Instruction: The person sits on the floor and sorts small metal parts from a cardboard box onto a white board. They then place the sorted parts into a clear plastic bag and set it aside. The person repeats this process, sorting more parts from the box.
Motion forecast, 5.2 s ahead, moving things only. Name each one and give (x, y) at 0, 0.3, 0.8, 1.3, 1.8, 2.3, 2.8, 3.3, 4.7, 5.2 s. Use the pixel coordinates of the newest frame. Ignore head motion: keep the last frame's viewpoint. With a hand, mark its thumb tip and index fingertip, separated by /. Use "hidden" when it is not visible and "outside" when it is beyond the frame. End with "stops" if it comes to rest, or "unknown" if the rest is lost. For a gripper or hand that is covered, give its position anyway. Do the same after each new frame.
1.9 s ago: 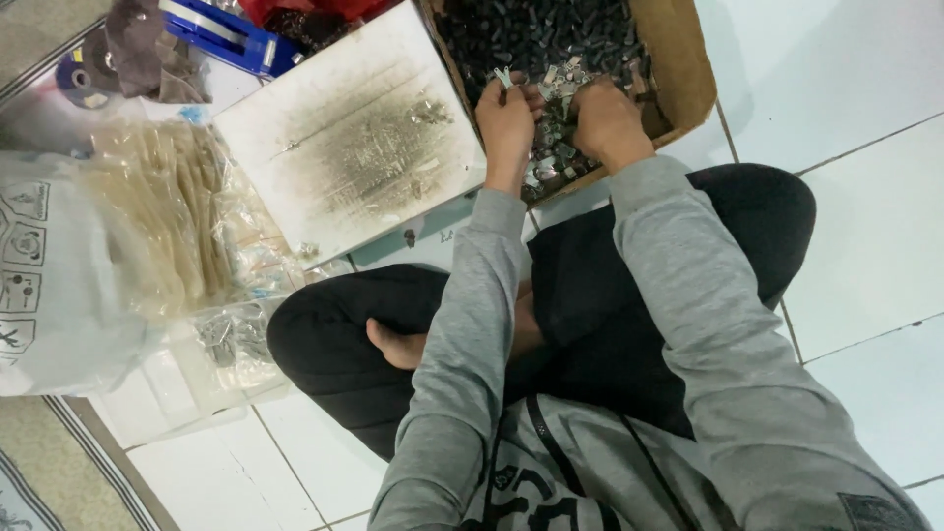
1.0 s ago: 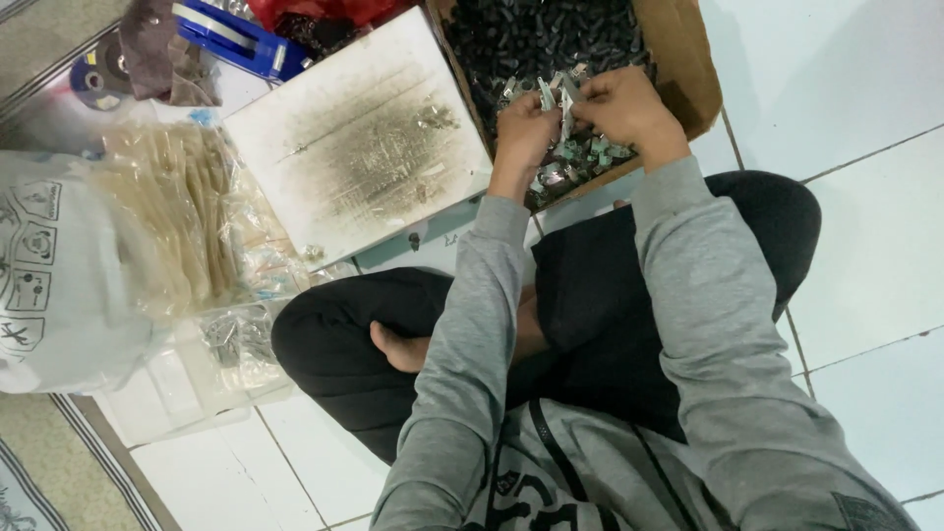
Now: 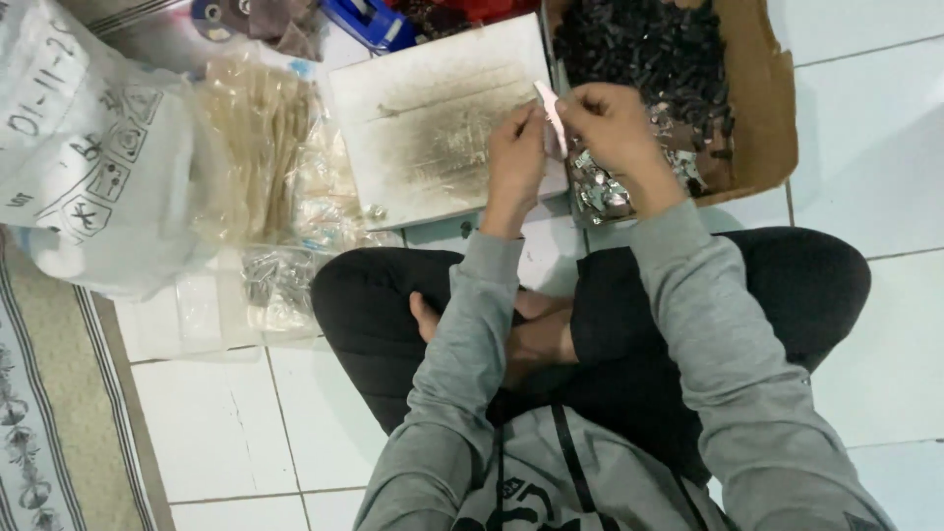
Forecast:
stack of long flat metal plates: (550, 115) (453, 122) (456, 134) (443, 131) stops
left hand: (537, 110)/(550, 104) (440, 123)/(434, 116) (450, 148)/(438, 113) (586, 150)/(586, 133) (633, 183)/(638, 142) (639, 183)/(650, 142) (637, 157)/(636, 127) (632, 158)/(637, 160) (621, 153)/(626, 156) (638, 160)/(639, 152)
right hand: (559, 104)/(559, 120) (460, 124)/(460, 117) (467, 144)/(452, 124) (687, 115)/(683, 102) (681, 182)/(673, 176) (670, 195)/(692, 173) (672, 140)/(688, 149) (671, 185)/(699, 166) (673, 177)/(681, 175) (654, 167)/(682, 182)

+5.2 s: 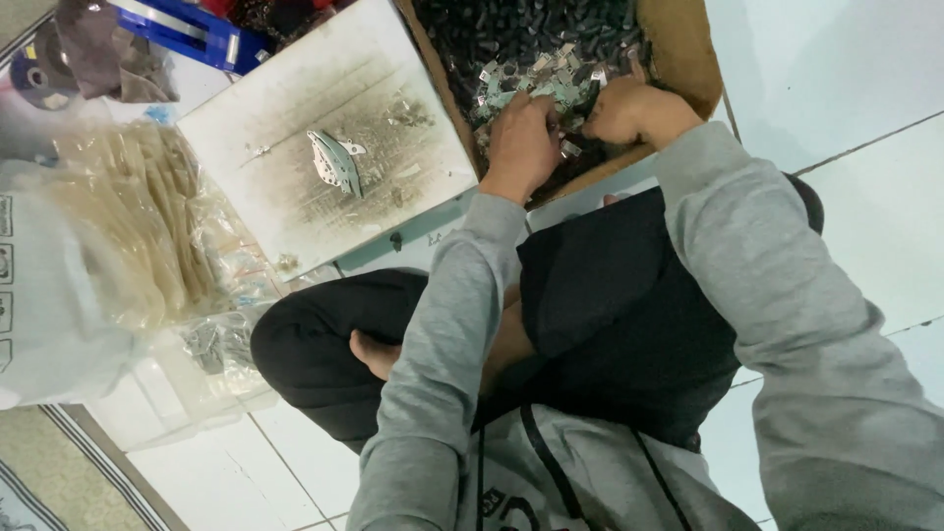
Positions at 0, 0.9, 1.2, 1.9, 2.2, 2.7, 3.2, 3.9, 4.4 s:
small bunch of long flat metal plates: hidden hidden hidden hidden hidden hidden (543, 96) (520, 97) (517, 93)
left hand: (554, 133)/(551, 126) (506, 81)/(509, 59) (492, 87)/(506, 62) (502, 139)/(512, 119) (509, 120)/(532, 93) (536, 128)/(529, 98) (527, 69)/(539, 66) (517, 96)/(532, 77) (514, 105)/(522, 74)
right hand: (578, 128)/(613, 134) (585, 117)/(592, 97) (569, 141)/(537, 79) (588, 152)/(593, 162) (606, 87)/(583, 90) (591, 102)/(580, 106) (558, 104)/(572, 118) (561, 126)/(568, 117) (569, 117)/(572, 113)

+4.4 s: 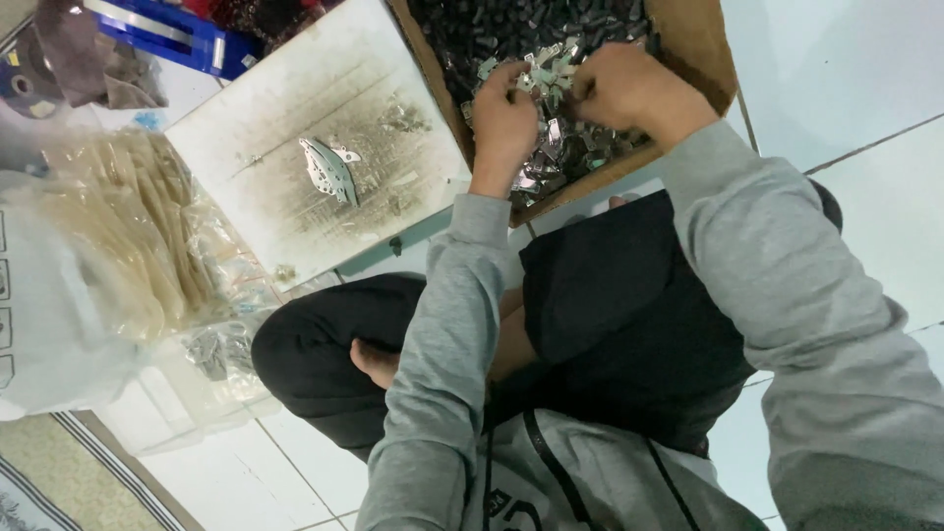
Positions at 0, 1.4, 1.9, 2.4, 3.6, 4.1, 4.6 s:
left hand: (520, 97)/(529, 63) (534, 104)/(524, 103) (523, 85)/(516, 56) (520, 73)/(518, 48) (547, 156)/(500, 67) (527, 138)/(503, 69) (504, 150)/(488, 71)
right hand: (578, 108)/(581, 104) (665, 116)/(669, 136) (636, 124)/(612, 151) (634, 100)/(602, 122) (619, 121)/(572, 115) (593, 137)/(554, 135) (602, 115)/(569, 110)

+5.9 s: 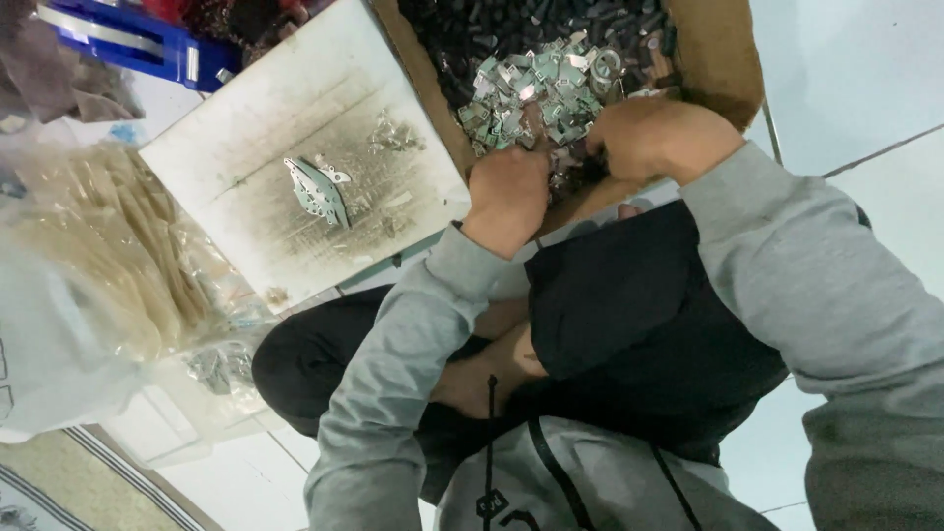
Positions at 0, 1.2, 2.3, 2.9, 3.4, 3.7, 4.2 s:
left hand: (519, 179)/(529, 196) (509, 134)/(482, 60) (481, 128)/(476, 71) (495, 176)/(508, 152) (504, 132)/(518, 136) (552, 153)/(589, 132) (513, 147)/(528, 152)
right hand: (625, 158)/(589, 146) (591, 106)/(556, 59) (597, 152)/(561, 117) (640, 85)/(641, 65) (617, 117)/(601, 74) (688, 80)/(691, 96) (675, 61)/(631, 43)

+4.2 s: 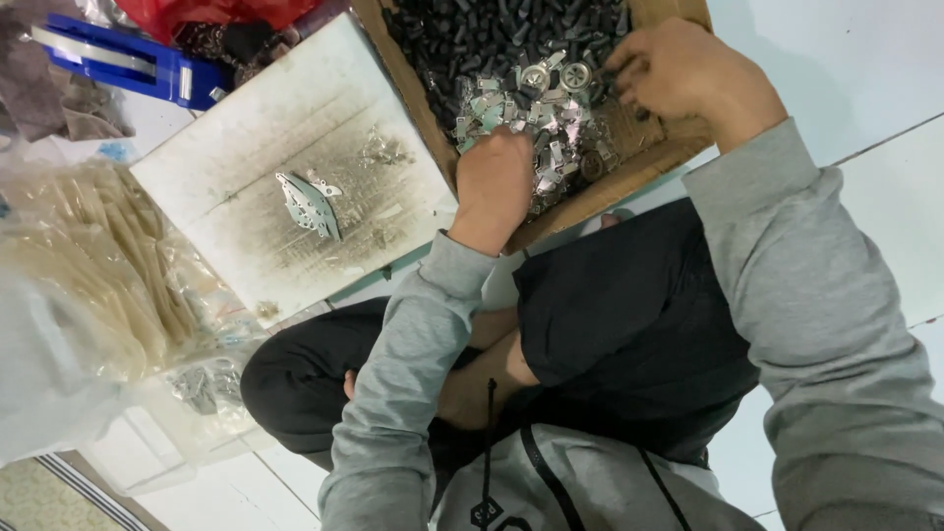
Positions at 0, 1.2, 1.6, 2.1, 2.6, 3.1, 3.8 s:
left hand: (502, 164)/(516, 169) (494, 153)/(495, 129) (528, 179)/(510, 94) (488, 144)/(499, 114) (515, 173)/(497, 110) (543, 164)/(506, 98) (416, 172)/(410, 146)
right hand: (652, 83)/(611, 67) (614, 141)/(560, 130) (600, 160)/(562, 164) (601, 160)/(565, 131) (603, 169)/(605, 183) (582, 136)/(582, 136) (435, 172)/(410, 155)

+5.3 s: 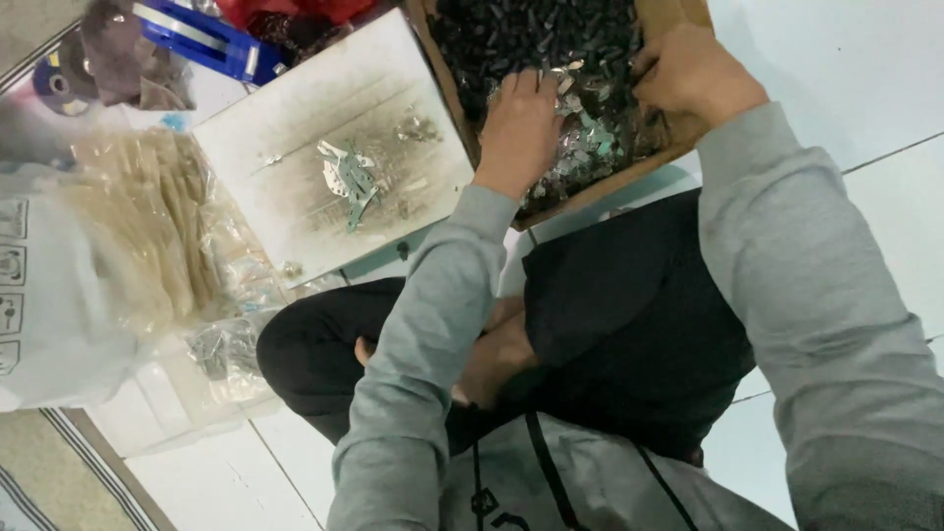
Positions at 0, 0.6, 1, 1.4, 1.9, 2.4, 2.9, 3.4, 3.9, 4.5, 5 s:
left hand: (558, 118)/(552, 78) (537, 160)/(545, 166) (555, 168)/(546, 169) (582, 113)/(582, 98) (529, 103)/(547, 89) (541, 163)/(571, 117) (539, 166)/(557, 106) (502, 110)/(510, 104) (479, 73)/(498, 39) (479, 96)/(497, 59) (506, 153)/(520, 152)
right hand: (640, 89)/(637, 73) (628, 84)/(613, 75) (602, 92)/(596, 77) (601, 96)/(595, 87) (618, 79)/(609, 76) (617, 111)/(582, 87) (606, 86)/(588, 64) (538, 170)/(510, 96) (573, 149)/(569, 132) (558, 150)/(524, 114) (577, 108)/(560, 87)

